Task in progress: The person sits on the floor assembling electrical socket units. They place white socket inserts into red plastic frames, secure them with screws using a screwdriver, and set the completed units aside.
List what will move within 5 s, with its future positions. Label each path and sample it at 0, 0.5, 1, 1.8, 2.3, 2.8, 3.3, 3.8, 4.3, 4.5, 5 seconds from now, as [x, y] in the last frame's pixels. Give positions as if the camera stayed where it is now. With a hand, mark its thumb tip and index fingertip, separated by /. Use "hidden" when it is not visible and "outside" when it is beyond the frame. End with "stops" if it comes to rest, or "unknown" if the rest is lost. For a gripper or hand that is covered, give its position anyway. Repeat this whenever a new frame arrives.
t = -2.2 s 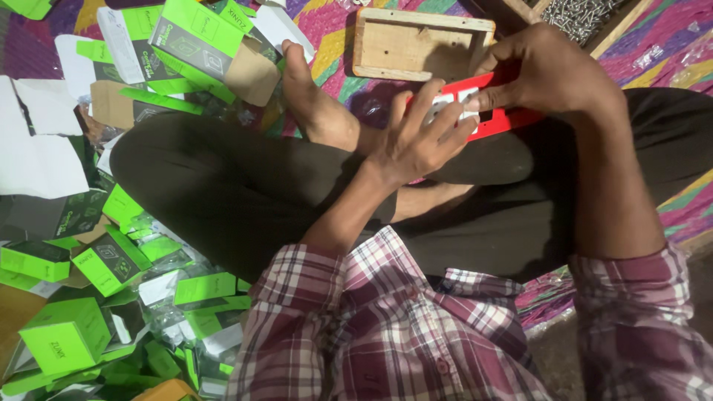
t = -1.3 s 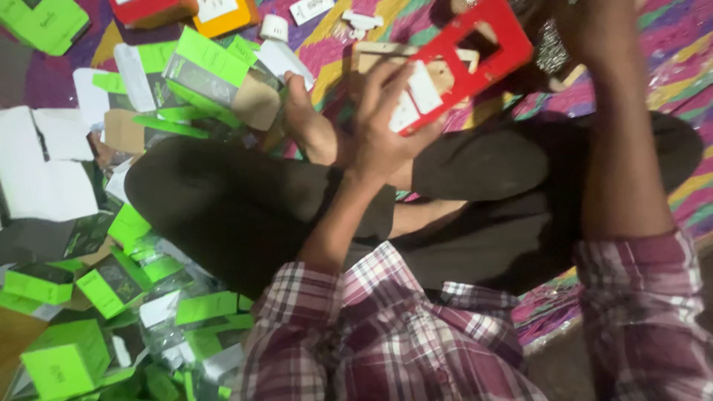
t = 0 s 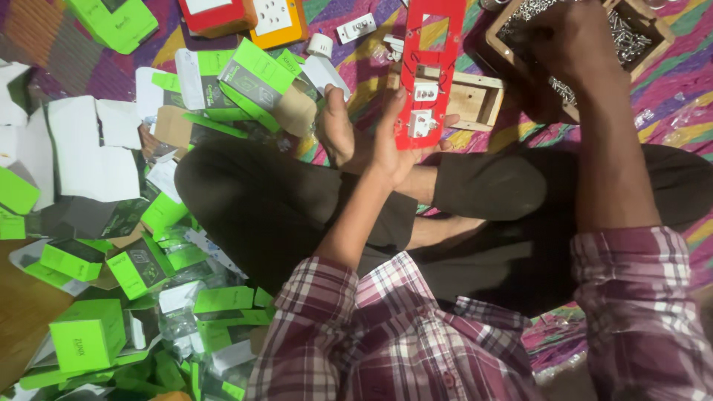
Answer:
red plastic faceplate frame: [429, 69] [431, 70] [435, 72] [440, 75] [427, 67] [413, 66] [413, 66] [390, 63] [400, 54] [464, 86] [470, 96]
left hand: [396, 92]/[434, 88] [397, 92]/[434, 91] [402, 91]/[437, 91] [408, 93]/[443, 94] [389, 82]/[441, 88] [380, 86]/[426, 82] [375, 84]/[414, 76] [363, 85]/[402, 79] [395, 85]/[418, 67] [448, 129]/[444, 88] [455, 133]/[457, 95]
right hand: [527, 37]/[529, 32] [457, 102]/[454, 87] [452, 105]/[452, 87] [457, 101]/[460, 94] [453, 117]/[455, 87] [469, 105]/[444, 98] [458, 102]/[431, 72] [460, 114]/[426, 83] [483, 115]/[480, 100] [559, 67]/[566, 55] [577, 81]/[583, 82]

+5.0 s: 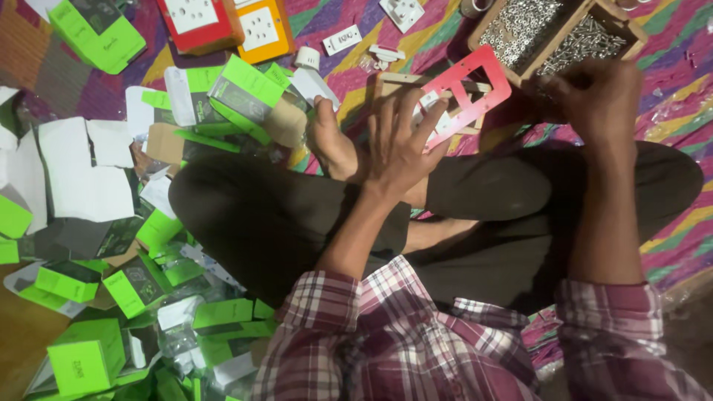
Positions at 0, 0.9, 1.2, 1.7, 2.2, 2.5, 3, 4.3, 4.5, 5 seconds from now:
red plastic faceplate frame: [457, 100] [451, 101] [456, 95] [458, 95] [431, 68] [423, 72] [449, 80] [448, 74] stops
left hand: [444, 136]/[443, 100] [448, 139]/[451, 114] [448, 131]/[455, 110] [448, 136]/[452, 110] [418, 108]/[413, 98] [401, 96]/[407, 98] [421, 102]/[429, 98] [426, 107]/[430, 106] [431, 107]/[435, 107] [432, 108]/[432, 102]
right hand: [559, 81]/[564, 82] [458, 124]/[466, 119] [459, 122]/[456, 128] [456, 127]/[460, 138] [513, 43]/[509, 21] [523, 48]/[514, 42] [458, 94]/[457, 87] [442, 109]/[442, 98] [443, 109]/[446, 96] [447, 110]/[450, 88]

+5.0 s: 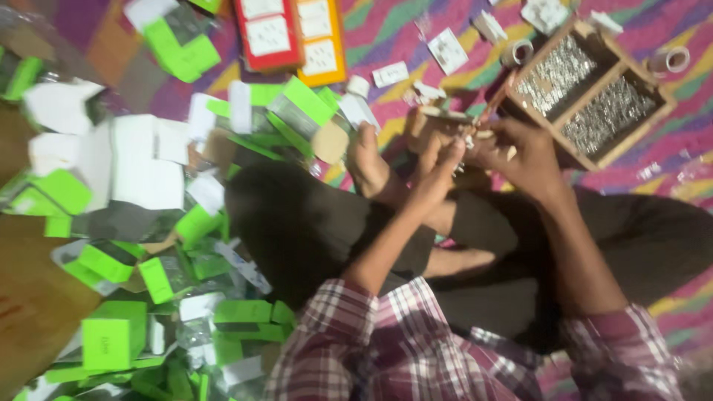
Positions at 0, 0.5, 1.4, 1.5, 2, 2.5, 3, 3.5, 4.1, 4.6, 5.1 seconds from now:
red plastic faceplate frame: [485, 115] [469, 103] [463, 116] [475, 123] [450, 143] [445, 107] [357, 90] [362, 88] [338, 92] [393, 76] [488, 157]
white rectangular switch insert: [390, 75] [390, 75] [390, 75] [390, 75] [390, 75] [390, 75] [390, 75] [390, 75] [390, 75] [435, 116] [489, 164]
left hand: [464, 145]/[463, 139] [450, 135]/[456, 129] [447, 145]/[451, 134] [461, 149]/[459, 135] [453, 152]/[440, 132] [449, 148]/[414, 96] [410, 117]/[353, 104] [412, 114]/[351, 104] [396, 113]/[325, 111] [420, 114]/[352, 89] [466, 180]/[492, 127]
right hand: [478, 148]/[482, 128] [466, 131]/[470, 119] [465, 126]/[472, 114] [474, 123]/[481, 114] [467, 132]/[467, 125] [526, 91]/[538, 70] [554, 82]/[561, 83] [614, 136]/[621, 129] [604, 70]/[600, 71] [431, 68]/[442, 66] [496, 158]/[496, 163]

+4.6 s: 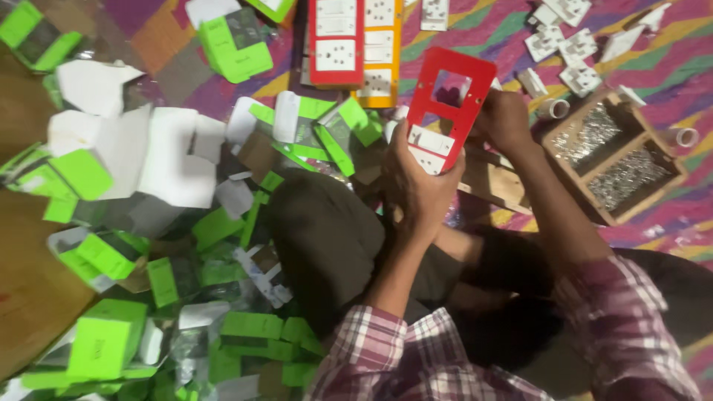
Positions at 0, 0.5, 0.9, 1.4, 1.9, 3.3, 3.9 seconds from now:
red plastic faceplate frame: [443, 114] [516, 201] [517, 213] [516, 273] [528, 225] [529, 226] [521, 256]
white rectangular switch insert: [477, 155] [525, 210] [531, 218] [520, 259] [544, 230] [542, 235] [533, 269]
left hand: [460, 152]/[404, 119] [488, 220]/[528, 175] [479, 217]/[534, 183] [494, 251]/[554, 217] [489, 234]/[536, 200] [507, 259]/[521, 214] [508, 277]/[541, 225]
right hand: [465, 110]/[475, 110] [520, 203]/[517, 207] [520, 224]/[524, 212] [532, 277]/[520, 252] [520, 236]/[533, 235] [557, 234]/[556, 225] [535, 281]/[537, 265]

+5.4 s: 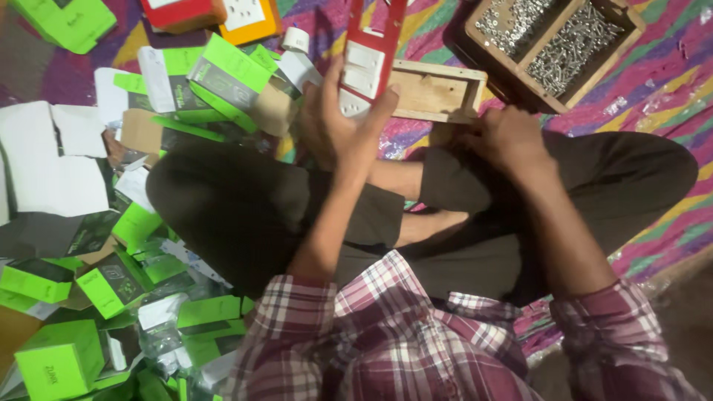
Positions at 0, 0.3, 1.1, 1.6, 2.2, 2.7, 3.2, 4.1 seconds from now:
red plastic faceplate frame: [370, 50] [396, 57] [453, 117] [450, 139] [461, 129] [479, 122] [476, 118] [475, 126]
white rectangular switch insert: [363, 57] [390, 64] [449, 122] [456, 143] [461, 137] [471, 131] [465, 129] [466, 135]
shallow wooden socket box: [430, 91] [424, 74] [411, 75] stops
left hand: [397, 88]/[345, 49] [413, 101]/[369, 61] [433, 154]/[434, 100] [439, 172]/[446, 118] [441, 169]/[450, 119] [450, 147]/[456, 126] [450, 145]/[454, 123] [451, 152]/[453, 133]
right hand: [466, 141]/[477, 133] [465, 128]/[467, 124] [486, 108]/[489, 106] [466, 130]/[464, 118] [473, 142]/[468, 128] [479, 143]/[482, 134] [474, 140]/[475, 136] [471, 140]/[474, 137]

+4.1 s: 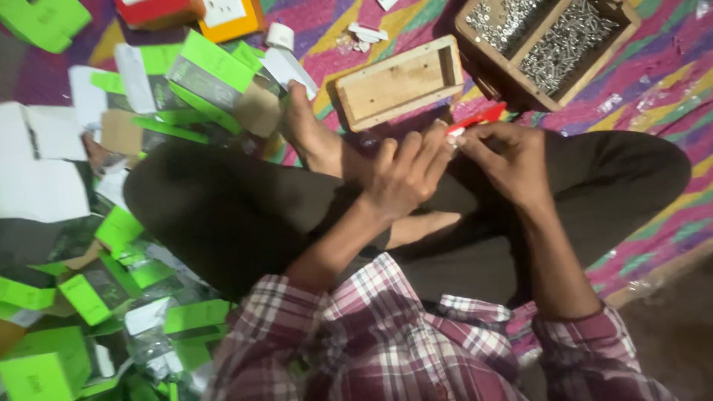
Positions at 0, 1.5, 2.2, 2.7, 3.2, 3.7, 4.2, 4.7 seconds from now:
red plastic faceplate frame: [466, 125] [401, 70] [409, 77] [398, 80] [380, 67] [389, 67] stops
white rectangular switch insert: [456, 134] [398, 76] [408, 81] [398, 75] [381, 64] [389, 67] [398, 72] [395, 71]
left hand: [441, 151]/[442, 132] [376, 100]/[409, 86] [385, 103]/[415, 99] [378, 92]/[410, 91] [359, 83]/[391, 76] [362, 86]/[404, 78] [371, 96]/[408, 80] [356, 89]/[404, 74]
right hand: [461, 139]/[465, 136] [506, 28]/[499, 17] [432, 83]/[432, 81] [411, 83]/[421, 78] [428, 95]/[423, 53] [463, 82]/[419, 62] [469, 94]/[418, 55] [478, 79]/[437, 49]

